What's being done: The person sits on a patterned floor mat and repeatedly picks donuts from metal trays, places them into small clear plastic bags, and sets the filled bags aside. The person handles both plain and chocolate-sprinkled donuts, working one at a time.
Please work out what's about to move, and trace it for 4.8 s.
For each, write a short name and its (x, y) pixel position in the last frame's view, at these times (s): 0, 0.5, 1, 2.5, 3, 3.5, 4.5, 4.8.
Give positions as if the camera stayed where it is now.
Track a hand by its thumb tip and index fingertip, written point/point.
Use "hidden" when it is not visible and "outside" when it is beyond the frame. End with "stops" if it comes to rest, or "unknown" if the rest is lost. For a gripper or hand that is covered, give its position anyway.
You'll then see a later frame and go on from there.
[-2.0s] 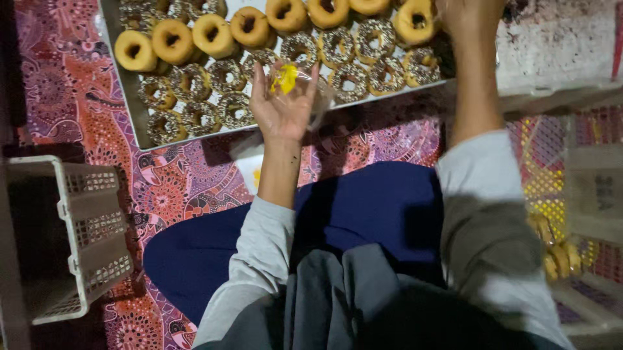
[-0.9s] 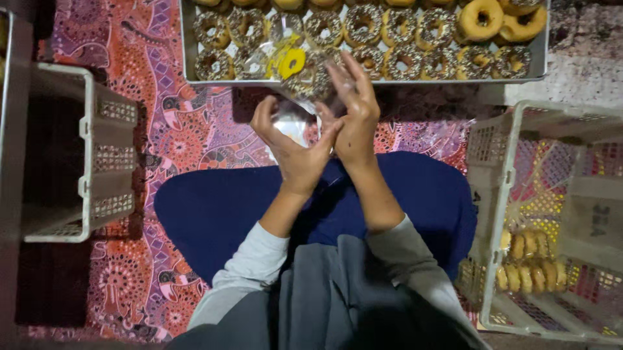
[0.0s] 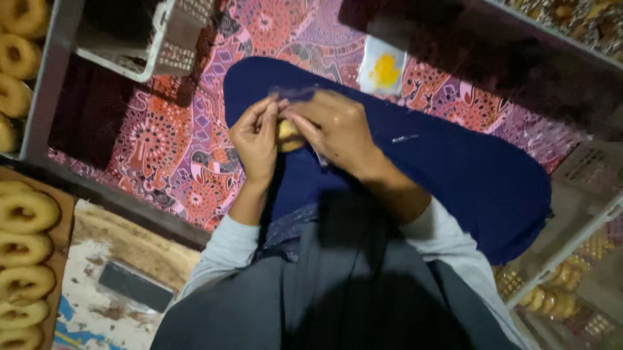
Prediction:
chocolate-sprinkled donut: (288, 134) (285, 114) (293, 115) (430, 94) stops
clear plastic bag with yellow logo: (290, 122) (283, 105) (292, 111) (429, 95) stops
clear plastic bag with yellow logo: hidden hidden hidden (426, 35) (487, 9) outside outside outside
left hand: (274, 104)/(279, 97) (268, 112)/(265, 95) (260, 103)/(264, 105) (409, 22)/(412, 5) outside outside outside (461, 86)/(465, 5)
right hand: (292, 116)/(290, 106) (315, 116)/(310, 98) (302, 89)/(297, 90) (450, 43)/(465, 22) (527, 33)/(518, 32) outside (483, 24)/outside (456, 45)/outside

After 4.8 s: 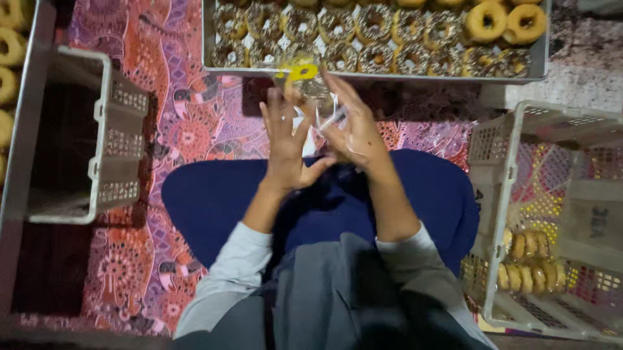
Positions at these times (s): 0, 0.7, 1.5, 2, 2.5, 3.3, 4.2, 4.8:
chocolate-sprinkled donut: (311, 89) (209, 221) (229, 218) (229, 199) (352, 142) hidden hidden (354, 156)
clear plastic bag with yellow logo: (305, 80) (208, 216) (225, 210) (227, 198) (352, 143) hidden hidden (354, 157)
chocolate-sprinkled donut: (486, 20) hidden hidden hidden hidden hidden hidden (506, 27)
clear plastic bag with yellow logo: hidden hidden hidden hidden (308, 127) (314, 121) (392, 21) (348, 47)
left hand: (331, 145)/(299, 98) (203, 206)/(204, 198) (198, 204)/(209, 198) (214, 206)/(216, 213) (296, 114)/(293, 104) (319, 112)/(320, 102) (374, 38)/(403, 24) (323, 25)/(351, 30)
right hand: (316, 119)/(322, 73) (211, 212)/(200, 202) (237, 192)/(229, 193) (251, 192)/(255, 189) (358, 130)/(363, 120) (330, 114)/(327, 99) (396, 60)/(400, 30) (496, 34)/(551, 2)

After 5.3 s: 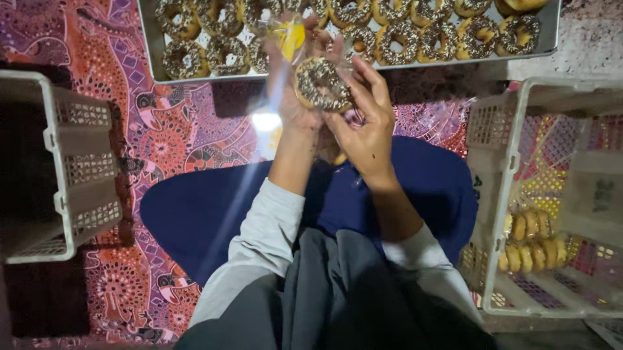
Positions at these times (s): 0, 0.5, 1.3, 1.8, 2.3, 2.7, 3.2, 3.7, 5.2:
chocolate-sprinkled donut: (334, 154) (334, 154) (334, 154) (334, 154) (334, 154) (334, 154) (334, 154) (334, 154) (389, 156)
clear plastic bag with yellow logo: (334, 154) (334, 154) (334, 154) (334, 154) (334, 154) (334, 154) (334, 154) (334, 154) (385, 162)
chocolate-sprinkled donut: (340, 156) (340, 156) (340, 156) (340, 156) (340, 156) (340, 156) (340, 156) (340, 156) (404, 156)
clear plastic bag with yellow logo: (340, 156) (340, 156) (340, 156) (340, 156) (340, 156) (340, 156) (340, 156) (340, 156) (401, 159)
chocolate-sprinkled donut: (323, 85) (299, 91) (227, 155) (194, 255) (201, 248) (214, 244) (211, 235) (185, 221) (408, 158)
clear plastic bag with yellow logo: (295, 44) (276, 70) (224, 152) (190, 242) (197, 233) (202, 236) (199, 229) (184, 220) (405, 158)
left hand: (274, 51)/(296, 25) (243, 68)/(271, 33) (255, 185)/(244, 171) (165, 235)/(170, 225) (175, 236)/(180, 230) (161, 239)/(169, 233) (156, 244)/(164, 229) (162, 239)/(172, 235) (375, 155)/(379, 146)
right hand: (328, 115)/(341, 70) (312, 113)/(310, 72) (249, 166)/(234, 136) (187, 248)/(181, 245) (195, 184)/(177, 170) (217, 248)/(201, 223) (208, 236)/(200, 218) (194, 201)/(196, 201) (424, 156)/(404, 145)

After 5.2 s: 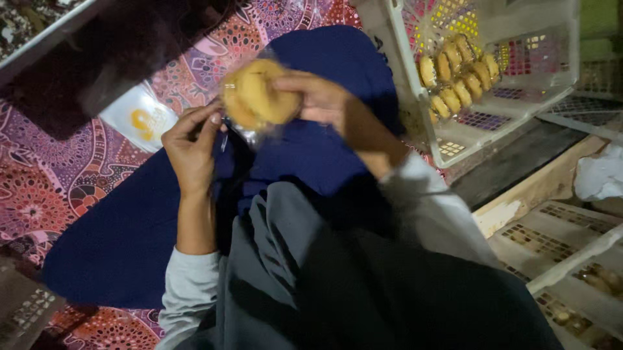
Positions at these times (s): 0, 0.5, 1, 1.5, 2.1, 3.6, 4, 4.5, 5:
chocolate-sprinkled donut: (243, 105) (506, 30) (460, 22) hidden hidden hidden hidden hidden hidden
clear plastic bag with yellow logo: (245, 113) (506, 30) (460, 22) hidden hidden hidden hidden hidden hidden
chocolate-sprinkled donut: (253, 97) (516, 27) hidden hidden hidden hidden hidden hidden hidden
clear plastic bag with yellow logo: (253, 101) (516, 27) hidden hidden hidden hidden hidden hidden hidden
chocolate-sprinkled donut: (269, 91) (533, 25) hidden hidden hidden hidden hidden hidden hidden
clear plastic bag with yellow logo: (267, 93) (533, 25) hidden hidden hidden hidden hidden hidden hidden
clear plastic bag with yellow logo: (139, 117) (139, 117) (139, 117) (139, 117) (94, 117) outside outside outside outside
left hand: (219, 117)/(217, 105) (66, 160)/(24, 146) (103, 156)/(81, 149) (98, 140)/(83, 138) (108, 120)/(95, 116) outside outside outside (9, 144)/outside
right hand: (278, 80)/(260, 78) (510, 31)/(555, 10) (443, 36)/(462, 11) (390, 36)/(392, 24) (83, 95)/(77, 70) outside (21, 78)/outside (15, 122)/outside outside

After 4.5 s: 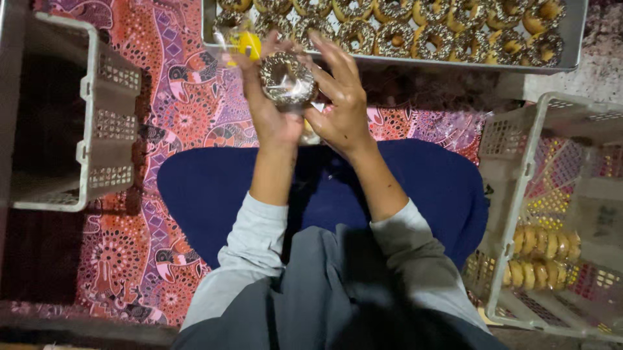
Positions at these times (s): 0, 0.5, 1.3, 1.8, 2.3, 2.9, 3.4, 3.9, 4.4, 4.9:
chocolate-sprinkled donut: (287, 79) (281, 71) (216, 206) (213, 208) (219, 196) (223, 191) (187, 170) (281, 90) (292, 99) (304, 109)
clear plastic bag with yellow logo: (265, 58) (274, 58) (209, 202) (207, 210) (210, 189) (216, 188) (187, 169) (278, 91) (289, 100) (303, 110)
clear plastic bag with yellow logo: hidden hidden (299, 126) (299, 126) (299, 126) (299, 126) (299, 126) (287, 107) (275, 86) (266, 106)
left hand: (235, 64)/(272, 39) (307, 115)/(245, 93) (185, 197)/(194, 193) (193, 196)/(194, 190) (177, 203)/(174, 193) (189, 191)/(193, 192) (157, 194)/(163, 196) (252, 103)/(248, 99) (276, 86)/(273, 71) (249, 77)/(246, 69)
right hand: (310, 104)/(301, 58) (297, 92)/(296, 53) (211, 198)/(215, 193) (197, 202)/(173, 190) (227, 208)/(219, 175) (227, 172)/(215, 172) (204, 165)/(212, 161) (268, 80)/(269, 71) (288, 51)/(307, 36) (270, 83)/(263, 70)

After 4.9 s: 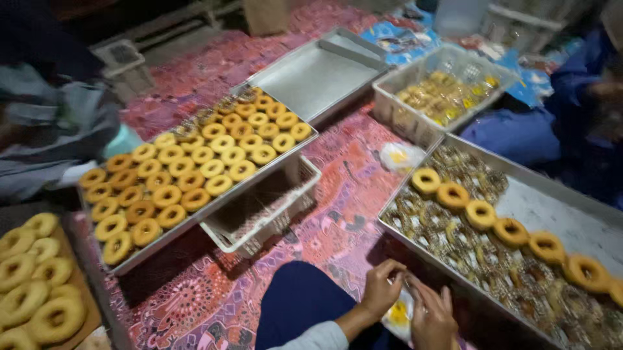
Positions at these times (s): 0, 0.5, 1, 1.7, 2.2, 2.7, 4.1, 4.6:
chocolate-sprinkled donut: (416, 315) (428, 331) stops
clear plastic bag with yellow logo: (415, 315) (427, 332) stops
chocolate-sprinkled donut: (453, 195) (453, 195) (449, 194) (413, 205) (384, 245) (294, 293) (327, 285) (424, 301)
clear plastic bag with yellow logo: (401, 297) (373, 246) (349, 222) (372, 202) (378, 228) (297, 297) (302, 302) (424, 319)
left hand: (401, 271)/(403, 265) (357, 228)/(350, 222) (328, 211)/(344, 213) (354, 192)/(363, 191) (388, 251)/(379, 222) (291, 280)/(297, 281) (287, 295)/(285, 303) (397, 291)/(398, 277)
right hand: (413, 284)/(414, 273) (415, 235)/(412, 242) (415, 209)/(446, 193) (397, 241)/(414, 217) (378, 243)/(387, 218) (306, 297)/(309, 297) (318, 296)/(322, 302) (438, 315)/(439, 309)

